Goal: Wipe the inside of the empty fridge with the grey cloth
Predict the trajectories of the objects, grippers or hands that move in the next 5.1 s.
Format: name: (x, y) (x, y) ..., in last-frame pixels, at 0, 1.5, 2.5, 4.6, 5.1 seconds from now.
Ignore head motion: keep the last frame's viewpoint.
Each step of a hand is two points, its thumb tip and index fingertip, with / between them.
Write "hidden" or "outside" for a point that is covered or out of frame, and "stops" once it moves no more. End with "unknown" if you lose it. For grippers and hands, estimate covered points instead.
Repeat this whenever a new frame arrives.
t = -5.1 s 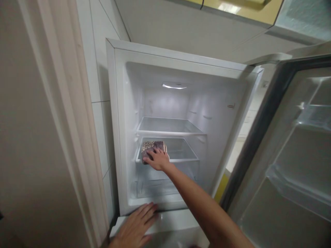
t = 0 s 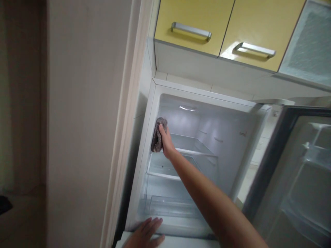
grey patterned cloth: (158, 135) (245, 92) (138, 156) (159, 170) (187, 170)
left hand: (154, 240)/(163, 236) (155, 241)/(163, 237) outside/(154, 240) unknown
right hand: (159, 126)/(159, 122) (233, 95)/(243, 91) (137, 168)/(133, 166) (157, 164)/(155, 159) (181, 174)/(184, 166)

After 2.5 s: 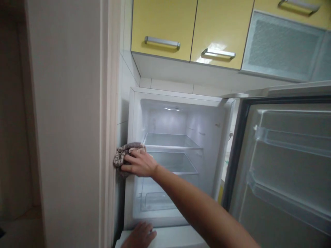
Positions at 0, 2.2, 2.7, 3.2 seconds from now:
grey patterned cloth: (127, 157) (150, 168) (178, 165) (185, 162)
right hand: (126, 168)/(123, 167) (148, 163)/(146, 159) (173, 169)/(175, 161) (190, 154)/(188, 155)

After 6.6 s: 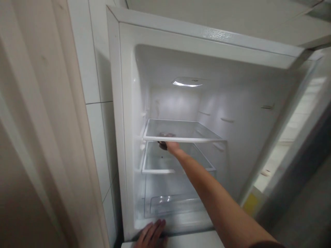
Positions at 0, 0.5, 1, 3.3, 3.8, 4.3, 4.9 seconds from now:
grey patterned cloth: hidden (178, 143) (185, 150) (195, 127) (156, 122) (175, 126) (201, 132)
left hand: (165, 239)/(167, 231) (164, 241)/(168, 236) (164, 247)/(167, 237) (163, 148)/(170, 137) (164, 145)/(169, 138) (163, 141)/(167, 142) (164, 140)/(162, 143)

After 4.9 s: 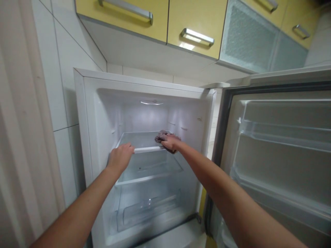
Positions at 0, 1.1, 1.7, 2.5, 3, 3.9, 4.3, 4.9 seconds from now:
grey patterned cloth: (165, 140) (190, 130) (223, 89) (209, 93) (91, 69) (96, 216) (97, 212) (100, 226)
left hand: (132, 151)/(132, 153) (131, 150)/(132, 153) (130, 150)/(133, 153) (129, 151)/(133, 152) (127, 153)/(133, 154) (98, 225)/(78, 210) (98, 222)/(88, 208) (113, 223)/(88, 217)
right hand: (159, 142)/(159, 136) (189, 133)/(184, 129) (221, 106)/(240, 74) (192, 109)/(207, 91) (87, 97)/(83, 85) unknown

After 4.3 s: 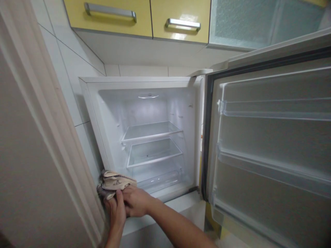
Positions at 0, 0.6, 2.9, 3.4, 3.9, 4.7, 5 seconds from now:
grey patterned cloth: (115, 184) (119, 194) (182, 158) (187, 124) (186, 121) (186, 117) (184, 155)
left hand: (117, 190)/(108, 182) (128, 192)/(109, 188) (178, 154)/(176, 147) (198, 132)/(202, 123) (191, 127)/(201, 121) (198, 124)/(202, 125) (190, 160)/(199, 158)
right hand: (122, 212)/(119, 205) (154, 192)/(152, 186) unknown

